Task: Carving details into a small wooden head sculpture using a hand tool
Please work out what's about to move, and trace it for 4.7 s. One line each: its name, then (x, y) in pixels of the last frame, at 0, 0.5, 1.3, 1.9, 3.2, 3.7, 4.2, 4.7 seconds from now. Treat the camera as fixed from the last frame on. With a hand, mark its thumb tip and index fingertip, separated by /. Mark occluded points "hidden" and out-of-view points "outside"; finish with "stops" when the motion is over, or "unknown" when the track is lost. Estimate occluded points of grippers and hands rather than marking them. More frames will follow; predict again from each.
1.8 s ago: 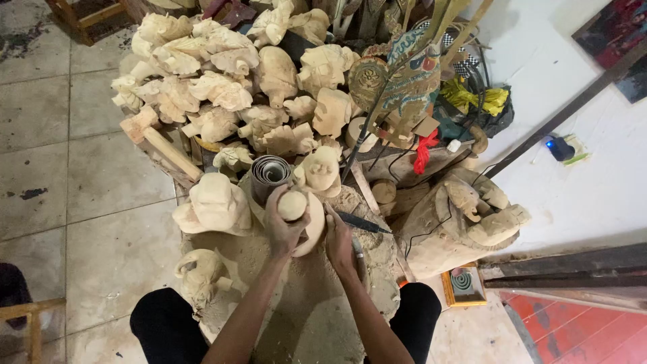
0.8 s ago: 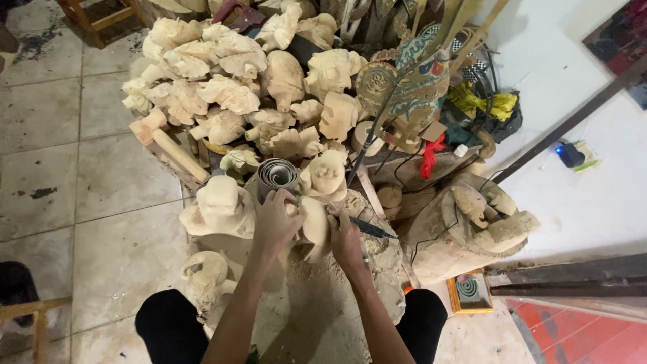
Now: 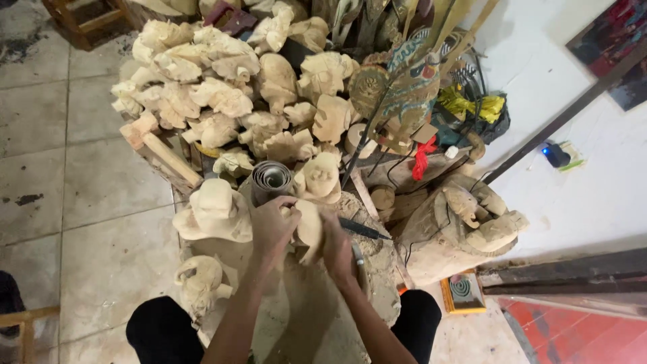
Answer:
right hand: (324, 220)/(317, 213) (328, 221)/(321, 210) (332, 215)/(324, 207) (331, 216)/(333, 212) (323, 219)/(317, 207) (323, 222)/(317, 208) (324, 222)/(316, 208) (320, 219)/(312, 204)

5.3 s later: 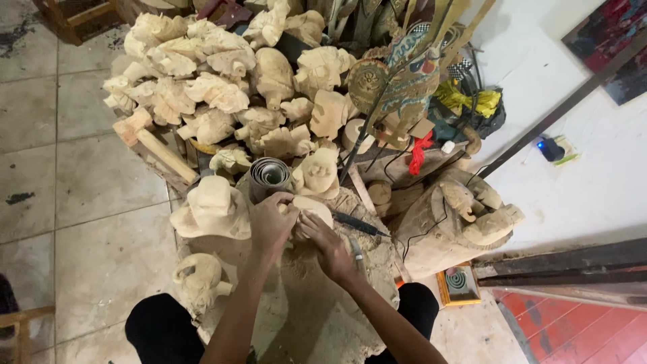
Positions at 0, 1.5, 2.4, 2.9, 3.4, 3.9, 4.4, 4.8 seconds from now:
right hand: (310, 237)/(301, 226) (312, 236)/(299, 224) (325, 220)/(318, 207) (324, 221)/(316, 208) (314, 224)/(307, 207) (321, 215)/(309, 201) (321, 214)/(312, 203) (325, 216)/(318, 203)

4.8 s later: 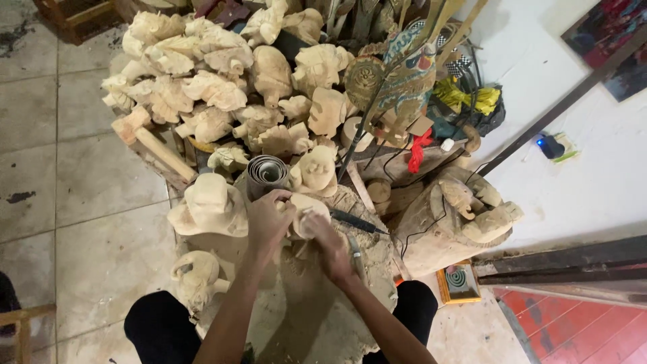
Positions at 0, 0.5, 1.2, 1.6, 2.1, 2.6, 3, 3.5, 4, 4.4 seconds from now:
small piece of sandpaper: (306, 218) (306, 218) (306, 211) (299, 211) (288, 219) (307, 209) (323, 202) (324, 191) hidden hidden
left hand: (291, 204)/(293, 197) (289, 209)/(291, 201) (288, 229)/(279, 212) (316, 249)/(281, 211) (313, 249)/(282, 213) (311, 248)/(283, 212) (314, 246)/(285, 210) (308, 245)/(287, 199) (304, 240)/(286, 193) (304, 241)/(284, 192)
right hand: (322, 214)/(315, 201) (311, 232)/(303, 218) (307, 228)/(301, 220) (305, 228)/(301, 220) (296, 249)/(292, 232) (307, 247)/(287, 243) (324, 219)/(317, 210) (329, 203)/(323, 193) (316, 202)/(310, 192) (306, 213)/(298, 206)

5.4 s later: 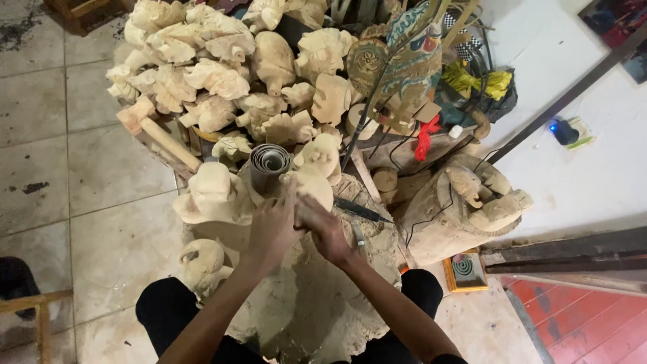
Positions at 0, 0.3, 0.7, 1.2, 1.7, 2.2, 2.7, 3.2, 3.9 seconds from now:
small piece of sandpaper: (299, 199) (299, 197) (304, 191) (311, 185) (318, 178) (328, 180) (329, 182) (327, 183) (305, 199)
left hand: (307, 230)/(293, 181) (310, 227)/(291, 178) (309, 229)/(293, 176) (307, 237)/(301, 183) (306, 235)/(302, 181) (308, 231)/(296, 176) (309, 230)/(298, 173) (312, 225)/(303, 169) (303, 235)/(301, 176)
right hand: (300, 217)/(290, 221) (301, 215)/(293, 210) (314, 206)/(304, 199) (326, 182)/(316, 178) (315, 211)/(305, 204) (330, 193)/(325, 185) (331, 193)/(326, 181) (327, 193)/(322, 185) (305, 214)/(295, 209)

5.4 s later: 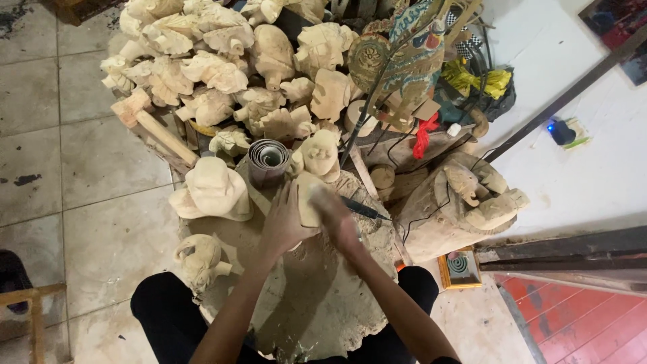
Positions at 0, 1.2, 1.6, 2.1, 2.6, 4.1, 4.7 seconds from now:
small piece of sandpaper: (314, 192) (341, 193) (335, 192) (312, 202) hidden hidden (338, 184)
right hand: (303, 228)/(292, 220) (352, 193)/(351, 181) (335, 202)/(325, 191) (311, 216)/(307, 209) (308, 218)/(303, 205) (323, 205)/(328, 187) (343, 192)/(334, 182)

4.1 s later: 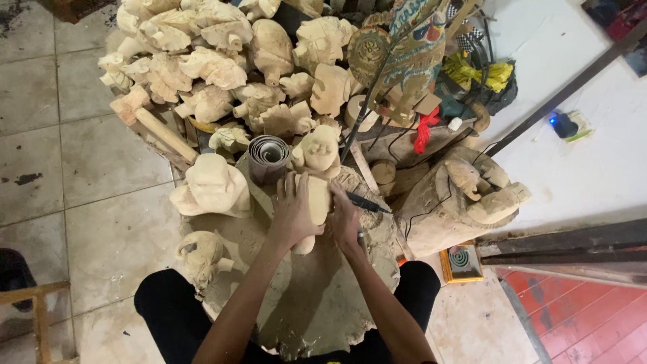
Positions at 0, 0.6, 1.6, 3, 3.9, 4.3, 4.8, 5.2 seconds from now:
small piece of sandpaper: hidden (338, 181) (340, 180) (301, 200) hidden hidden hidden (294, 201)
left hand: (322, 231)/(304, 175) (317, 237)/(298, 170) (310, 234)/(285, 166) (318, 235)/(300, 168) (313, 225)/(294, 166) (307, 224)/(290, 160) (311, 231)/(294, 167) (315, 228)/(295, 165)
right hand: (323, 201)/(328, 183) (343, 189)/(335, 179) (344, 183)/(338, 173) (313, 222)/(300, 210) (313, 212)/(309, 204) (308, 221)/(297, 211) (316, 203)/(307, 193) (303, 225)/(294, 216)

